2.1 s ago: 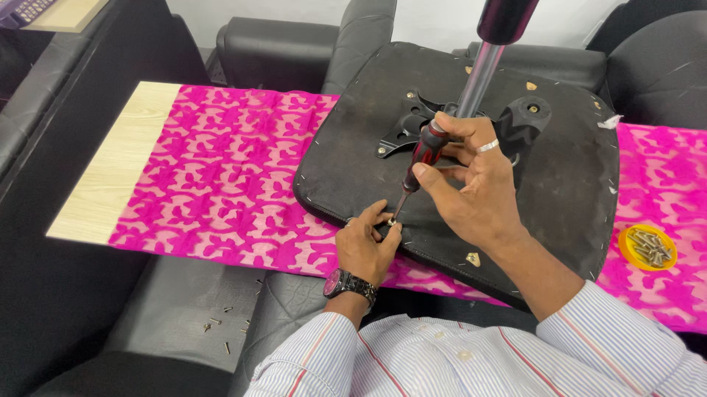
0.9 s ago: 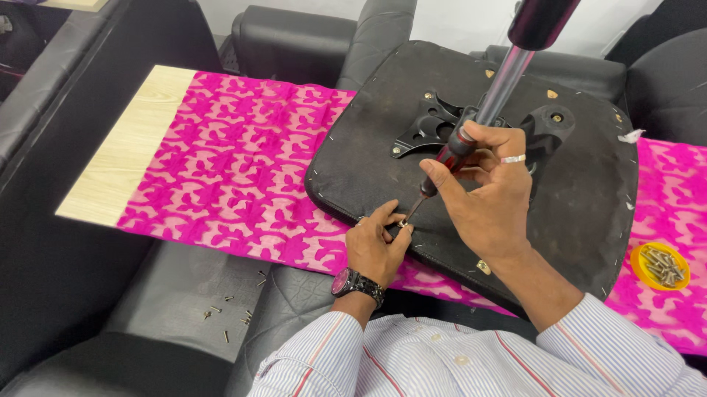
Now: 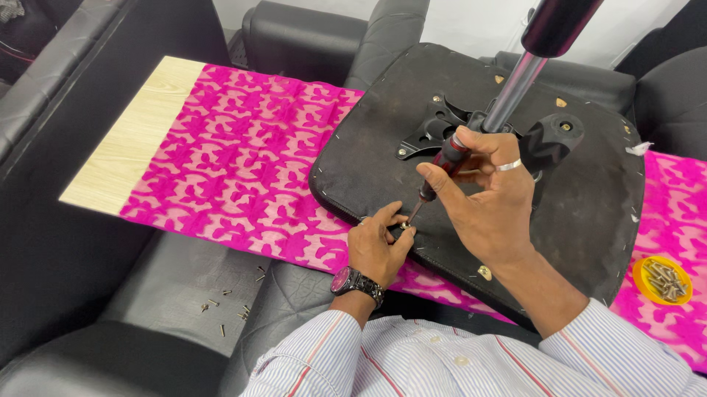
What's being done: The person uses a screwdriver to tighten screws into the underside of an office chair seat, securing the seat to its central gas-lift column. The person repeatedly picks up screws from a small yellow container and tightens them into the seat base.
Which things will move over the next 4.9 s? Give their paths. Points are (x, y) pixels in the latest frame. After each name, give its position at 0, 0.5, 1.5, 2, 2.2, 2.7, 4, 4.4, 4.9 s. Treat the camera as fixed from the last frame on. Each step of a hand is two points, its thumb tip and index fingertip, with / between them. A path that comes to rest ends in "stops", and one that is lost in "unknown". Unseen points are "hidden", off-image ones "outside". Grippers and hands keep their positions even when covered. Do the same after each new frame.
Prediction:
right hand: (429, 171)/(460, 140) (434, 167)/(458, 133) (435, 175)/(464, 137) (427, 175)/(458, 141) (418, 173)/(448, 140) (430, 159)/(460, 132) (439, 170)/(474, 134) (442, 168)/(473, 134) (439, 168)/(465, 134)

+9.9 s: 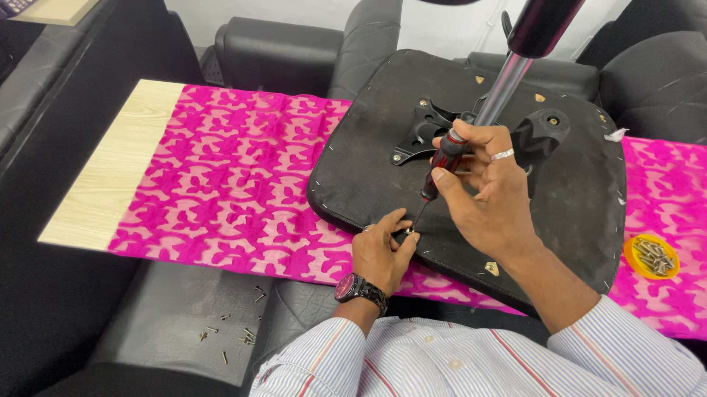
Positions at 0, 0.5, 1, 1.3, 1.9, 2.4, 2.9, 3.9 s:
right hand: (434, 172)/(455, 128) (439, 166)/(460, 126) (439, 167)/(458, 129) (435, 174)/(459, 139) (448, 167)/(469, 130) (448, 173)/(474, 129) (437, 183)/(454, 138) (442, 171)/(459, 135)

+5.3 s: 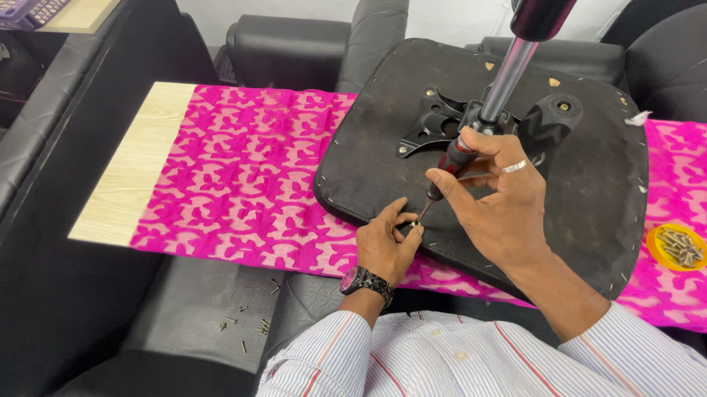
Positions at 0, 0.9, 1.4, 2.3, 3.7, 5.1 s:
red and black screwdriver: (441, 181) (438, 178) (443, 174) (440, 174) (435, 172) (428, 173)
right hand: (437, 175)/(463, 137) (431, 173)/(456, 134) (443, 164)/(470, 133) (445, 163)/(465, 129) (435, 163)/(449, 135) (424, 170)/(436, 130)

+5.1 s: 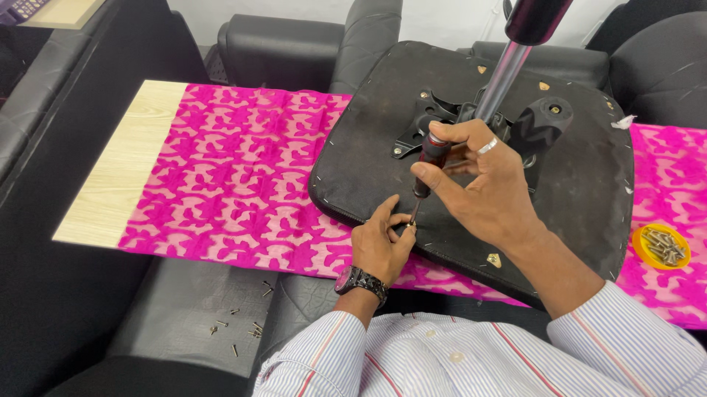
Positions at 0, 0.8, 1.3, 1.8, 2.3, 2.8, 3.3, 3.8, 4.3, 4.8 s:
right hand: (421, 172)/(434, 133) (422, 169)/(445, 130) (434, 167)/(446, 128) (427, 164)/(442, 124) (413, 169)/(428, 129) (416, 170)/(435, 129) (422, 174)/(440, 132) (434, 172)/(453, 140) (430, 168)/(446, 139) (434, 169)/(447, 137)

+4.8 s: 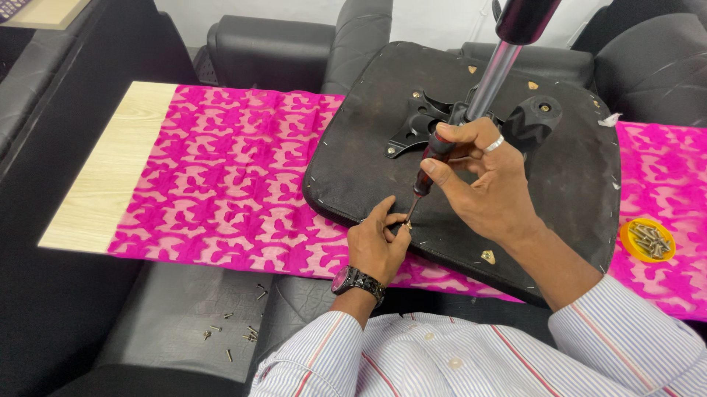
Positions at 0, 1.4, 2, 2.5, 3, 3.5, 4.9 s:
red and black screwdriver: (426, 174) (428, 170) (554, 174) (621, 234) (668, 259) (633, 250) hidden
left hand: (402, 229)/(390, 197) (406, 227)/(394, 196) (415, 221)/(407, 193) (475, 220)/(483, 202) (525, 230)/(523, 205) (522, 231)/(523, 207) (517, 215)/(507, 195)
right hand: (427, 166)/(439, 135) (415, 155)/(437, 128) (602, 129)/(617, 116) (634, 195)/(647, 183) (661, 232)/(696, 221) (623, 225)/(646, 208) (620, 133)/(609, 137)

